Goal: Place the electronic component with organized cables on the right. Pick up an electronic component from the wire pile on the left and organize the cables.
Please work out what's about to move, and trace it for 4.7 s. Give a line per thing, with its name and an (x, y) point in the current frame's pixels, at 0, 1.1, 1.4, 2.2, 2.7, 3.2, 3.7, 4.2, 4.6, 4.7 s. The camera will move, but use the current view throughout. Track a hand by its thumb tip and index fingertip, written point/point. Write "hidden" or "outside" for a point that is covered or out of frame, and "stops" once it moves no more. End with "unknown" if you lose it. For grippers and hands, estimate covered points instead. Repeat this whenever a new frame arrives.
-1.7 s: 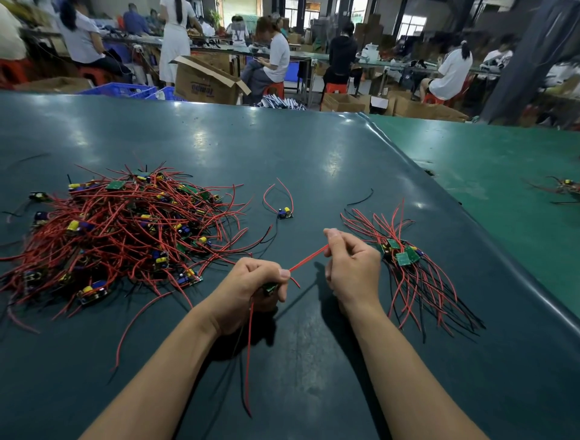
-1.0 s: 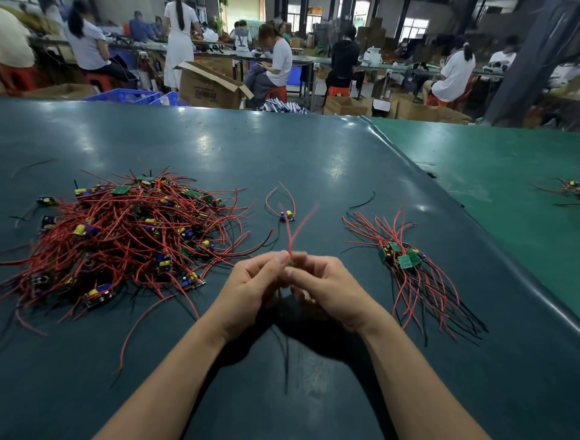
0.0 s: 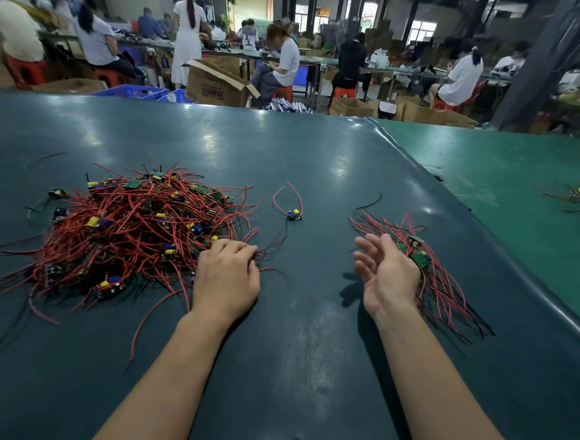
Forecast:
small green circuit board with red and black wires: hidden (294, 245) (290, 249) (295, 248) (298, 261) (298, 265) (293, 264) (296, 267) (295, 265) (293, 263)
loose red wire: hidden (344, 358) (331, 358) stops
left hand: (252, 260)/(254, 243) (272, 235)/(274, 252) (283, 248)/(287, 249) (288, 254)/(279, 249) (301, 271)/(300, 255) (298, 271)/(299, 260) (294, 269)/(295, 260) (298, 271)/(298, 262) (294, 270)/(295, 262) (293, 267)/(293, 258)
right hand: (380, 236)/(366, 239) (325, 233)/(314, 246) (306, 245)/(304, 250) (316, 241)/(316, 242) (303, 247)/(298, 257) (324, 235)/(314, 252) (351, 227)/(340, 236) (356, 230)/(359, 248) (371, 228)/(360, 238) (385, 225)/(356, 234)

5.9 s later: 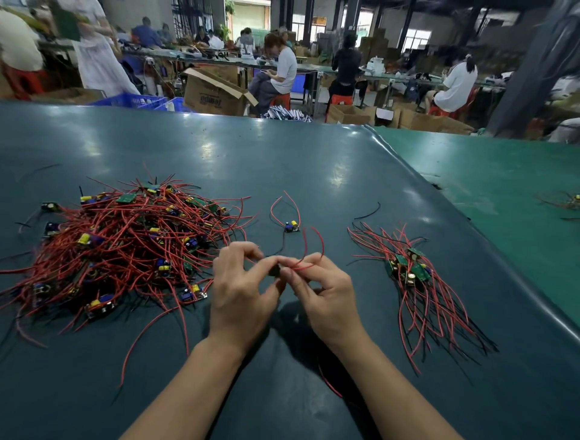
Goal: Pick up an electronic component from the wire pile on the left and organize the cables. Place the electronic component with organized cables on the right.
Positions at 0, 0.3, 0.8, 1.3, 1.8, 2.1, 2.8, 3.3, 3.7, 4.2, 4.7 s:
small green circuit board with red and black wires: (275, 269) (291, 262) (295, 268) (293, 270) (293, 271) (270, 256) (377, 239) hidden hidden hidden (381, 280)
left hand: (279, 271)/(273, 257) (285, 265)/(284, 247) (290, 267)/(291, 253) (290, 269)/(291, 255) (289, 270)/(290, 257) (271, 259)/(268, 243) (213, 241)/(209, 234) (181, 242)/(136, 232) (184, 253)/(164, 229) (184, 253)/(178, 250) (218, 243)/(225, 226)
right hand: (285, 269)/(283, 256) (304, 258)/(300, 259) (348, 240)/(341, 247) (365, 239)/(367, 248) (380, 242)/(371, 259) (378, 233)/(340, 251) (370, 236)/(365, 252) (355, 243)/(336, 259) (363, 251)/(360, 254) (346, 253)/(337, 257) (309, 261)/(308, 257)

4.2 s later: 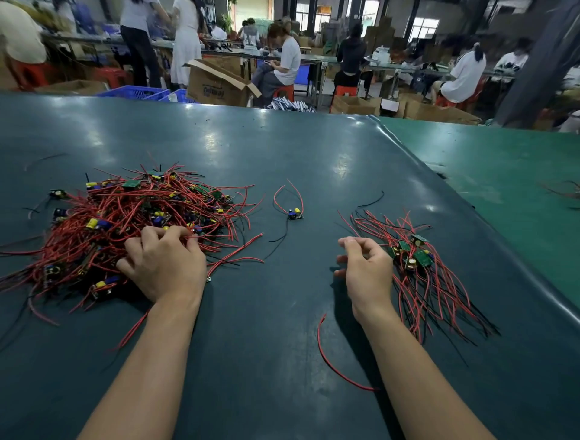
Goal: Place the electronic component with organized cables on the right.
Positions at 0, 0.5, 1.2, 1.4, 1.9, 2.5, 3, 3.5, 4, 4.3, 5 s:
small green circuit board with red and black wires: hidden hidden (298, 243) (291, 243) (295, 246) (286, 242) (289, 247) (284, 240) (288, 245) (264, 235) (301, 242)
left hand: (189, 239)/(183, 236) (223, 227)/(229, 210) (287, 234)/(292, 257) (281, 241)/(284, 243) (292, 255)/(289, 248) (282, 243)/(282, 243) (286, 248)/(285, 248) (278, 242)/(279, 240) (286, 247)/(284, 244) (264, 235)/(260, 227) (287, 241)/(284, 233)
right hand: (349, 239)/(340, 242) (312, 246)/(311, 242) (322, 237)/(314, 243) (313, 236)/(313, 239) (312, 235)/(302, 245) (351, 226)/(333, 232) (356, 232)/(349, 222) (367, 221)/(352, 230) (357, 229)/(349, 231) (326, 234)/(326, 225) (327, 230)/(321, 235)

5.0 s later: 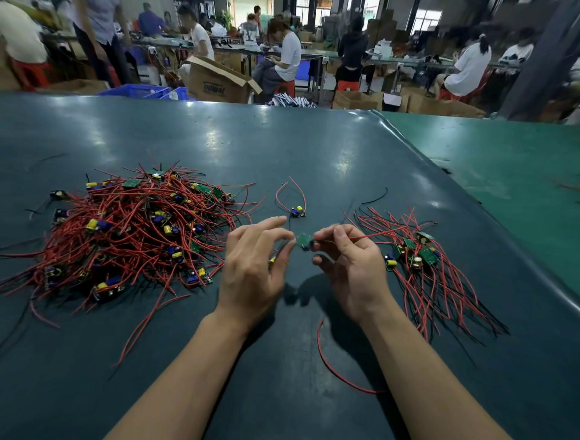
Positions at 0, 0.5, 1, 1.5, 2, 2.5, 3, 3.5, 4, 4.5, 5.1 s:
small green circuit board with red and black wires: (304, 241) (301, 238) (304, 249) (308, 251) (313, 253) (317, 255) (312, 257) (310, 254) (312, 255) (309, 257) (300, 245)
left hand: (290, 240)/(287, 232) (283, 238)/(287, 225) (296, 254)/(300, 241) (299, 258)/(298, 244) (307, 262)/(303, 248) (310, 261)/(307, 249) (305, 262)/(302, 250) (303, 258)/(299, 249) (304, 260)/(303, 249) (302, 262)/(300, 252) (290, 251)/(289, 240)
right hand: (331, 228)/(325, 234) (331, 229)/(321, 230) (314, 239)/(306, 240) (318, 235)/(309, 240) (336, 232)/(318, 235) (356, 229)/(344, 230) (365, 224)/(355, 238) (367, 224)/(365, 222) (350, 225)/(341, 229) (368, 229)/(360, 225) (324, 234)/(311, 244)

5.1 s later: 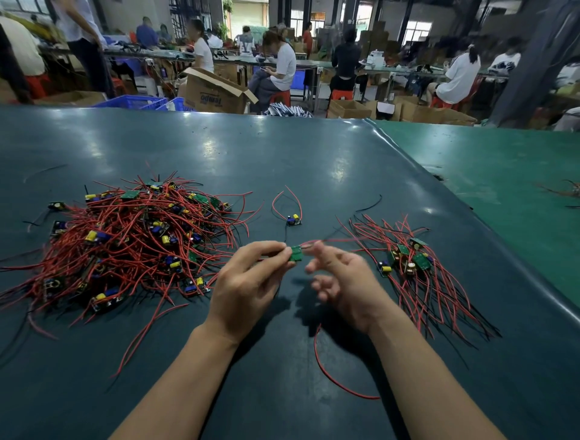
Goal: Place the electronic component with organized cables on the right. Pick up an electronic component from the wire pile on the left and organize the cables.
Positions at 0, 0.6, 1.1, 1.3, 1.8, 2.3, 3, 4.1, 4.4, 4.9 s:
small green circuit board with red and black wires: (295, 253) (401, 227) (415, 253) stops
small green circuit board with red and black wires: hidden (270, 269) (274, 268) (297, 264) (338, 234) (290, 260) (290, 260) (293, 259) (287, 255) (287, 256)
left hand: (286, 259)/(285, 248) (232, 242)/(232, 235) (276, 268)/(273, 251) (283, 261)/(291, 243) (270, 245)/(260, 260) (294, 270)/(292, 261) (289, 262)/(285, 261) (295, 264)/(294, 258) (290, 260)/(288, 253) (289, 261)/(288, 252)
right hand: (319, 242)/(306, 252) (409, 225)/(391, 241) (319, 248)/(314, 263) (288, 275)/(287, 247) (335, 238)/(335, 235) (297, 270)/(297, 264) (305, 249)/(302, 252) (305, 247)/(298, 256) (331, 236)/(322, 247) (341, 236)/(335, 251)

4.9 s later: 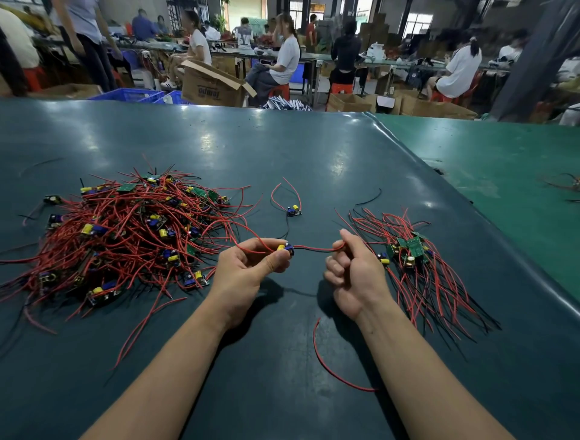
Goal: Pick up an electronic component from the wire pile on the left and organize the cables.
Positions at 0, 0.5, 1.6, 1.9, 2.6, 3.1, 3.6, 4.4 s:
small green circuit board with red and black wires: (285, 249) (283, 248) (275, 240) (284, 246) (287, 247) (270, 247) (290, 251) (292, 262)
left hand: (288, 254)/(286, 245) (285, 253)/(285, 245) (280, 249)/(274, 235) (286, 253)/(284, 242) (287, 260)/(285, 244) (289, 246)/(270, 239) (298, 258)/(288, 245) (301, 265)/(291, 256)
right hand: (340, 229)/(334, 244) (350, 225)/(339, 237) (298, 242)/(293, 255) (329, 230)/(320, 234) (289, 251)/(288, 235) (302, 256)/(295, 232) (309, 236)/(310, 242) (302, 250)/(305, 252)

